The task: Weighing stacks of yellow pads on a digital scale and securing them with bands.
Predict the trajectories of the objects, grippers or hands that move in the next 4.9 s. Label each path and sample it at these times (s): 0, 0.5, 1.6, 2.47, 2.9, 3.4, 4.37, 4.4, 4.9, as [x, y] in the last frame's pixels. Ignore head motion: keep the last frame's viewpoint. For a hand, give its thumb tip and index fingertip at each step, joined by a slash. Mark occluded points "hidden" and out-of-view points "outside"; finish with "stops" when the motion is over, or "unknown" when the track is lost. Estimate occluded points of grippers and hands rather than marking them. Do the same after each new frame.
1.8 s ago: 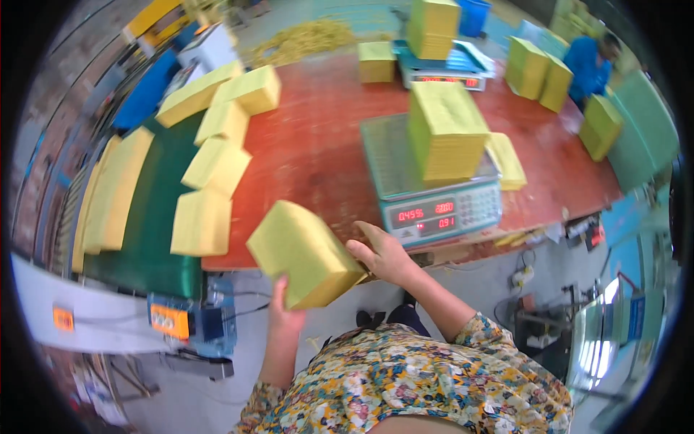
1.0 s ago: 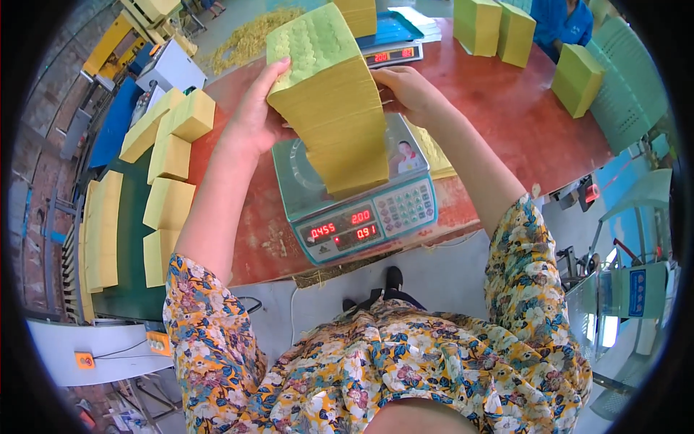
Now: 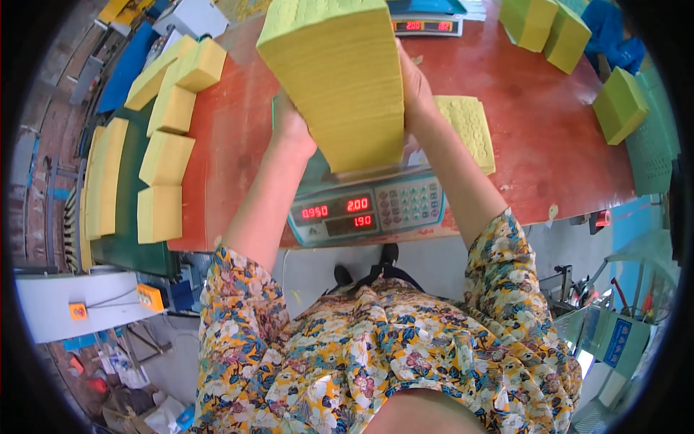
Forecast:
stack of yellow paper pads: [331, 54] [329, 72] [329, 72] [363, 43] [335, 41] [353, 50] [360, 58] [361, 58] [351, 61]
left hand: [304, 73]/[318, 69] [211, 193]/[243, 169] [273, 211]/[291, 204] outside/[366, 0] outside/[346, 1] [339, 8]/[367, 16] outside outside outside
right hand: [395, 43]/[370, 48] [493, 156]/[468, 134] [405, 235]/[380, 230] [366, 140]/[359, 149] [352, 164]/[350, 162] [367, 123]/[354, 135] [385, 155]/[377, 159] [385, 154]/[378, 158] [388, 133]/[379, 141]

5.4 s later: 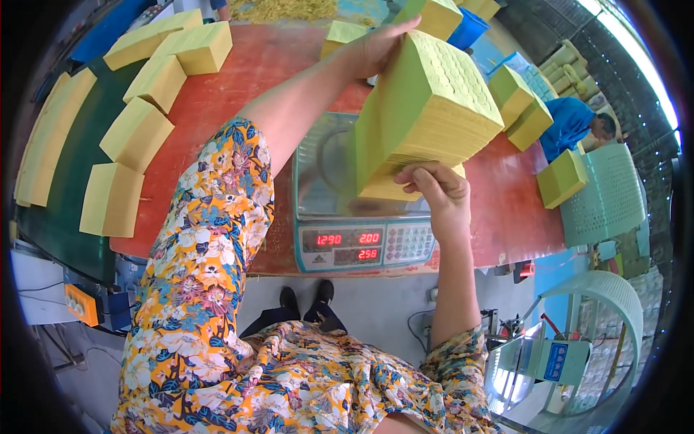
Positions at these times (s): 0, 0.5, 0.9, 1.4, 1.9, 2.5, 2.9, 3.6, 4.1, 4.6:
stack of yellow paper pads: [439, 98] [436, 98] [442, 105] [443, 109] [455, 94] [455, 94] [451, 92] [428, 83] [424, 79] [368, 73]
stack of yellow paper pads: [383, 163] [384, 166] [392, 168] [389, 168] [408, 149] stops
left hand: [420, 21]/[434, 48] [420, 31]/[436, 56] [445, 20]/[452, 41] [442, 46]/[450, 62] [271, 51]/[287, 59] [517, 27]/outside [452, 94]/[421, 17] [435, 84]/[405, 8] [506, 24]/outside [287, 67]/[287, 93]
right hand: [419, 172]/[408, 175] [437, 161]/[420, 166] [458, 181]/[443, 187] [445, 163]/[432, 163] [399, 261]/[388, 266] [477, 237]/[476, 237] [477, 254]/[479, 251] [473, 249]/[472, 247] [473, 247]/[473, 245] [475, 251]/[477, 242]

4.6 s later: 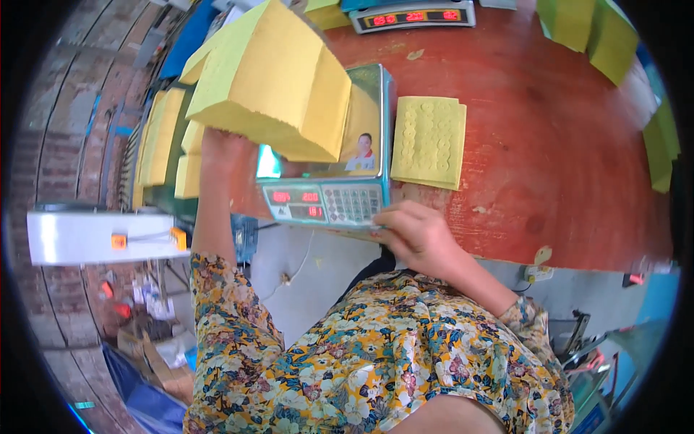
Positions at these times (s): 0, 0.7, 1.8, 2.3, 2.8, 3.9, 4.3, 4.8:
stack of yellow paper pads: [258, 74] [261, 79] [232, 112] [232, 112] [232, 112] [232, 112] [232, 112] [221, 96]
stack of yellow paper pads: [323, 114] [309, 119] [277, 156] [277, 156] [277, 156] [277, 156] [277, 156] [264, 143]
left hand: [207, 111]/[235, 107] [271, 71]/[302, 81] [277, 79]/[296, 71] [307, 237]/[317, 233] [366, 264]/[375, 254] [308, 233]/[318, 227] [231, 127]/[255, 109] [200, 72]/[226, 68]
right hand: [388, 233]/[384, 222] [304, 168]/[307, 167] [338, 191]/[338, 190] [376, 248]/[371, 249] [371, 264]/[362, 261] [309, 238]/[311, 234] [355, 194]/[346, 185] [324, 69]/[326, 60]

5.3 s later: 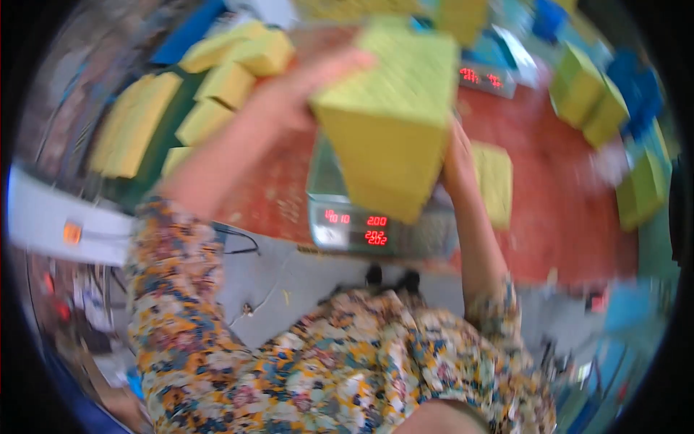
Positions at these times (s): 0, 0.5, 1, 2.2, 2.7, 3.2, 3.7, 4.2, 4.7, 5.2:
stack of yellow paper pads: [388, 98] [392, 114] [407, 61] [413, 100] [566, 140] [615, 140] [619, 133] [639, 185] stops
stack of yellow paper pads: [390, 187] [396, 155] [402, 140] [431, 164] [557, 192] [595, 174] [598, 164] [619, 199] stops
stack of yellow paper pads: [176, 184] [176, 184] [176, 184] [176, 184] [176, 184] [176, 184] [176, 184] [176, 184] [176, 184] [191, 171]
left hand: [371, 59]/[387, 72] [365, 22]/[381, 42] [389, 19]/[396, 45] [348, 53]/[363, 66] [530, 106]/[529, 120] [605, 123]/[591, 132] [609, 112]/[594, 123] [571, 189]/[558, 182] [211, 196]/[192, 182] [210, 195]/[191, 174]
right hand: [451, 117]/[432, 108] [443, 63]/[422, 63] [455, 88]/[443, 78] [416, 188]/[404, 178] [545, 199]/[535, 191] [599, 183]/[600, 182] [580, 186]/[587, 179] [562, 229]/[559, 221] [317, 249]/[305, 246] [250, 151]/[247, 148]

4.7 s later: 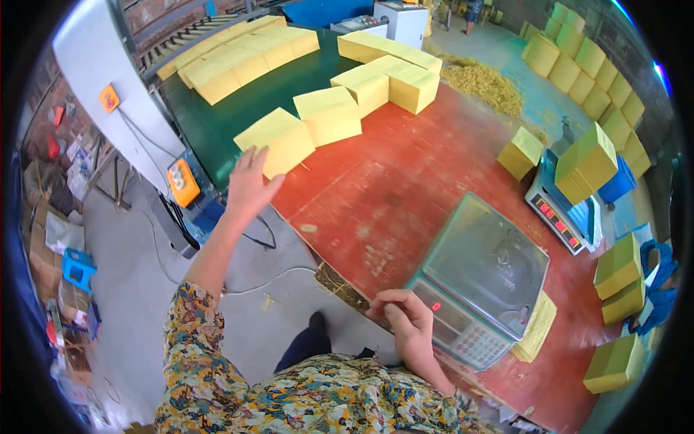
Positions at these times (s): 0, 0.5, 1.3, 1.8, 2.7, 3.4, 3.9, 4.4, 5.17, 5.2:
stack of yellow paper pads: [414, 88] [414, 88] [406, 91] [412, 132] [364, 206] [479, 236] [516, 231] [510, 254] stops
stack of yellow paper pads: [275, 143] [279, 144] [275, 135] [275, 135] [275, 135] [275, 135] [275, 135] [275, 135] [318, 223] [320, 230]
left hand: [284, 179]/[271, 149] [272, 172]/[264, 137] [388, 104]/[388, 83] [408, 133]/[398, 116] [374, 201]/[387, 174] [414, 222]/[431, 219] [456, 204]/[466, 223] [437, 269]/[446, 225] [310, 218]/[318, 200] [314, 233]/[327, 211]
right hand: [392, 307]/[384, 299] [374, 170]/[370, 165] [413, 80]/[423, 84] [414, 121]/[427, 121] [352, 283]/[347, 275] [496, 285]/[500, 258] [515, 235]/[523, 221] [538, 268]/[547, 245] [322, 283]/[316, 273] [328, 283]/[321, 271]

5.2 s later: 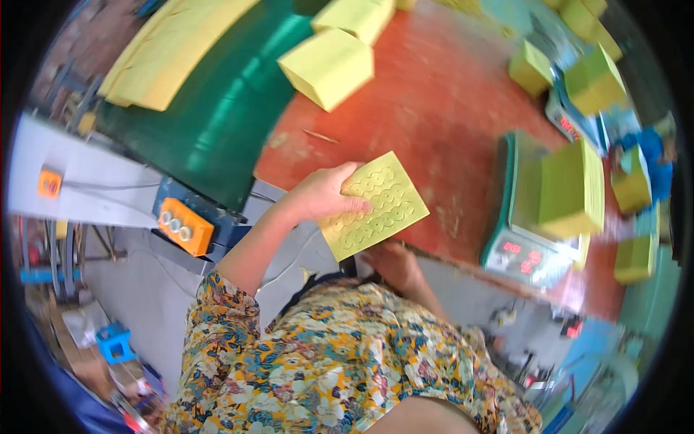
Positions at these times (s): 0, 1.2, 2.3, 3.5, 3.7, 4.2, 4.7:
stack of yellow paper pads: [571, 190] [571, 190] [571, 190] [571, 190] [571, 190] [571, 190] [557, 201]
stack of yellow paper pads: [373, 205] [365, 196] [396, 212] [597, 115] [586, 123] [579, 105] [581, 139]
left hand: [366, 210]/[362, 176] [337, 220]/[283, 197] [385, 228]/[365, 208] [596, 75]/[575, 73] [590, 93]/[565, 91] [577, 78]/[550, 81] [563, 104]/[551, 107]
right hand: [388, 246]/[372, 236] [373, 239]/[349, 230] [429, 224]/[429, 199] [602, 134]/[585, 122] [589, 141]/[575, 131] [578, 130]/[563, 124] [585, 167]/[572, 157]

